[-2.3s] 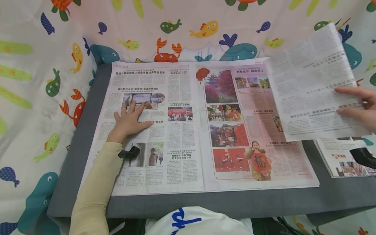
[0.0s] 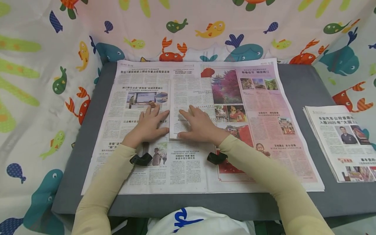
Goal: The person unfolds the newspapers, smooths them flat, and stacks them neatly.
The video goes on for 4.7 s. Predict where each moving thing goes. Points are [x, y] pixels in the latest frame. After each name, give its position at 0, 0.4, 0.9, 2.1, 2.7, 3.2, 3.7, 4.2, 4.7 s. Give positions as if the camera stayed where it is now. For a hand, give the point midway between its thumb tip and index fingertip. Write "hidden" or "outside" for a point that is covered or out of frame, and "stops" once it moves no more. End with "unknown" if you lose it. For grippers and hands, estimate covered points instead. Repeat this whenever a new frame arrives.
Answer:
newspaper with red masthead and orange page: [192, 106] [193, 106] [192, 107] [193, 108] [217, 105] [219, 107] [217, 109] stops
right hand: [181, 122] [175, 126] [174, 124] [199, 111] [242, 108] [260, 116] [273, 116] [259, 116] [255, 121]

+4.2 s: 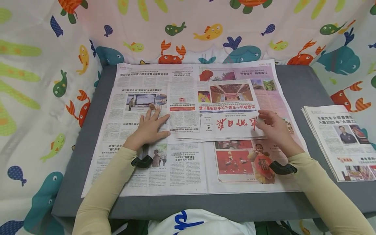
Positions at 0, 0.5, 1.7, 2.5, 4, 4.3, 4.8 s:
right hand: [257, 117] [254, 121] [221, 114] [217, 121] [188, 122] [177, 132] unknown

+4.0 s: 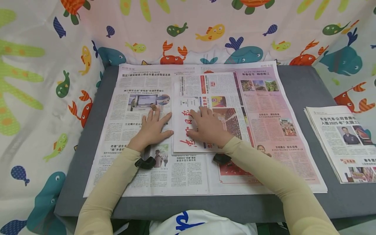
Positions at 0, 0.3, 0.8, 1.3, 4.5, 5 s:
newspaper with red masthead and orange page: [211, 111] [213, 111] [213, 111] [213, 111] [245, 111] [245, 111]
right hand: [190, 122] [179, 133] unknown

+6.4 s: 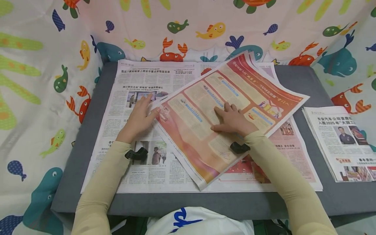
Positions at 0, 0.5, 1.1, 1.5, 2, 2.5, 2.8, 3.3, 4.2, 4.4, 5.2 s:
newspaper with red masthead and orange page: [226, 114] [215, 118] [206, 123] stops
left hand: [157, 103] [163, 111] stops
right hand: [214, 117] [210, 123] [206, 136] [203, 135] [194, 119] [191, 122] [192, 122] unknown

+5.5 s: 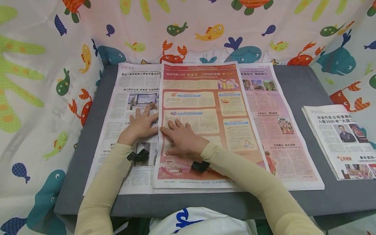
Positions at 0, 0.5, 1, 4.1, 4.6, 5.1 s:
left hand: [163, 119] [164, 119] [164, 120] [119, 117] unknown
right hand: [164, 140] [165, 136] [169, 132] unknown

